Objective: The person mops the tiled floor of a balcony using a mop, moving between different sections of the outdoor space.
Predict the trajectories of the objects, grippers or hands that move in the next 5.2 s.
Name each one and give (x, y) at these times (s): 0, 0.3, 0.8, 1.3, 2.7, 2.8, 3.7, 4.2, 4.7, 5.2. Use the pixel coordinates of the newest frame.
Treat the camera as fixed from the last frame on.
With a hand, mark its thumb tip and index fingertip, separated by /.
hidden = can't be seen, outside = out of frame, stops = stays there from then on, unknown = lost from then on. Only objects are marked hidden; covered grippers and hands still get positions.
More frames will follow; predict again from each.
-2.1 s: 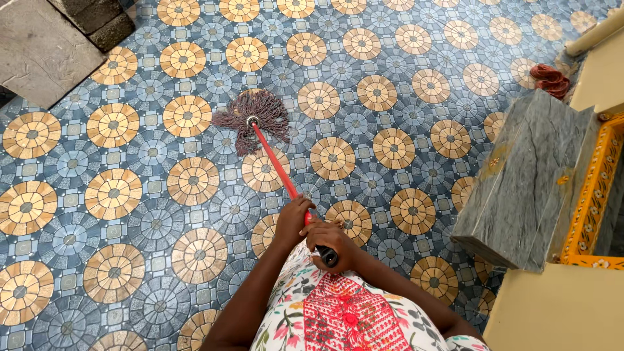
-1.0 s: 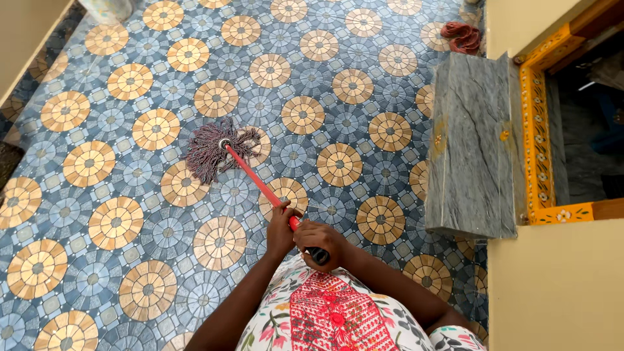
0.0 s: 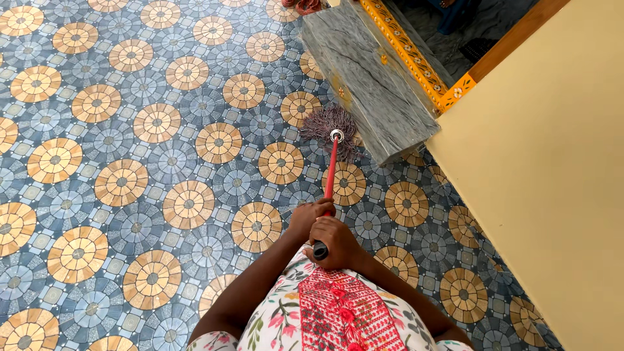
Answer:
string mop with red handle: (332, 164) (291, 183) (198, 229) (209, 245) outside outside (417, 282) (329, 252) (344, 267) (430, 300)
left hand: (329, 220)/(330, 215) (298, 236)/(299, 230) (251, 282)/(249, 273) (277, 285)/(272, 275) outside outside (380, 321)/(385, 315) (339, 305)/(343, 293) (366, 326)/(370, 314) (410, 349)/(422, 342)
right hand: (307, 252)/(316, 243) (271, 279)/(283, 266) outside/(237, 338) (280, 341)/(282, 339) outside outside outside outside outside outside

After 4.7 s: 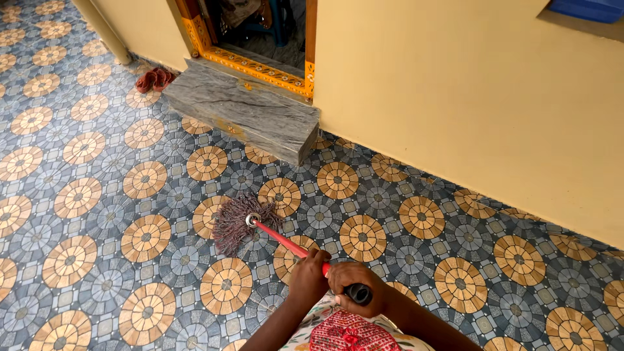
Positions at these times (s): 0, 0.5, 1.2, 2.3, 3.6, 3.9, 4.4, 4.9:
string mop with red handle: (277, 237) (348, 214) (339, 222) (239, 198) (314, 236) (330, 243) (308, 230) (271, 206)
left hand: (331, 271)/(328, 260) (369, 260)/(372, 249) (363, 264)/(362, 255) (272, 249)/(275, 241) (362, 287)/(361, 280) (376, 295)/(374, 285) (351, 280)/(350, 272) (313, 263)/(313, 253)
right hand: (340, 301)/(346, 296) (358, 284)/(369, 281) (352, 291)/(367, 283) (275, 280)/(277, 277) (380, 332)/(385, 325) (400, 339)/(407, 332) (369, 324)/(375, 312) (322, 297)/(326, 291)

